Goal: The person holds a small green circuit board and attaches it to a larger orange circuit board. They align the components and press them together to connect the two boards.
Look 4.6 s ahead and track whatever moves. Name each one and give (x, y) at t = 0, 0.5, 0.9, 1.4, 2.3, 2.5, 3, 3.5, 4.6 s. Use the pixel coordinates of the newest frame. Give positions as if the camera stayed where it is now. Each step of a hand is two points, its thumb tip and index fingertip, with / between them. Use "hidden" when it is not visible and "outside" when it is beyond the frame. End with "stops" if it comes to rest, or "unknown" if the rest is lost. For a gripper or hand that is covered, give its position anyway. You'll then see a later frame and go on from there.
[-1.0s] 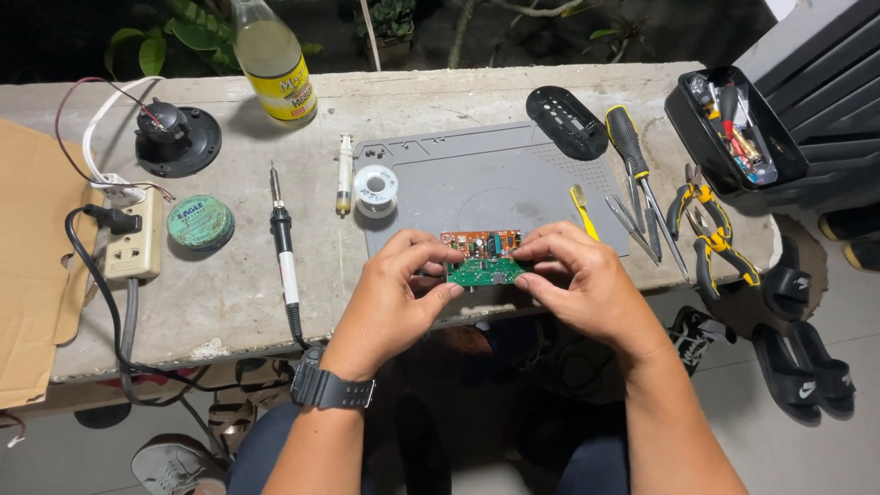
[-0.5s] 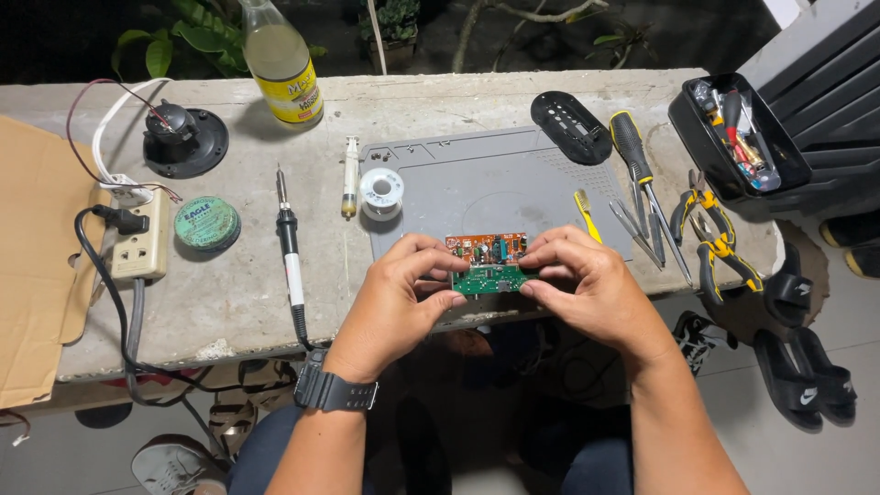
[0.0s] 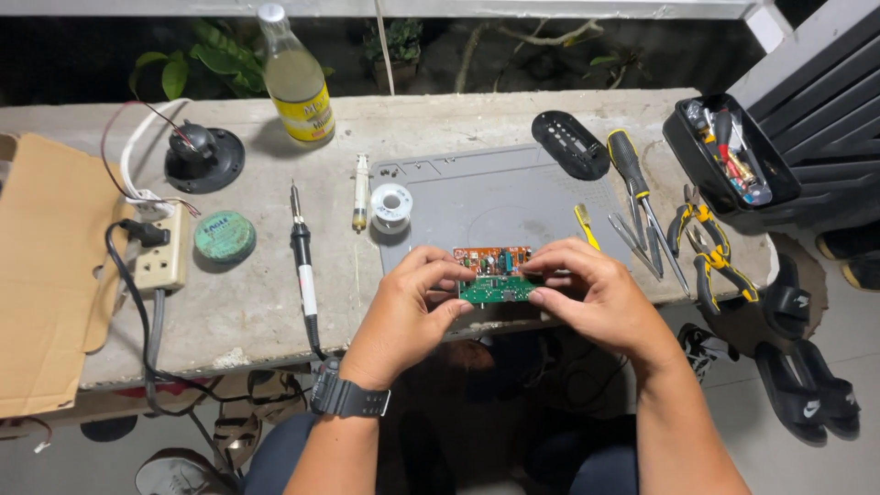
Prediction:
green and orange circuit board assembly: (494, 275) (501, 273) (499, 273) (484, 275) (466, 279) (464, 279) hidden hidden (499, 269)
left hand: (471, 306)/(475, 276) (472, 299)/(478, 280) (470, 299)/(478, 278) (472, 300)/(478, 277) (471, 294)/(474, 266) (469, 295)/(475, 265) (455, 294)/(473, 269) (457, 295)/(476, 265) (468, 296)/(470, 272)
right hand: (531, 294)/(524, 268) (481, 171)/(478, 169) (452, 155)/(449, 158) (425, 160)/(427, 165) (483, 277)/(478, 273) (479, 280)/(480, 278) (473, 280)/(485, 282) (478, 281)/(491, 276) (678, 218)/(673, 208)

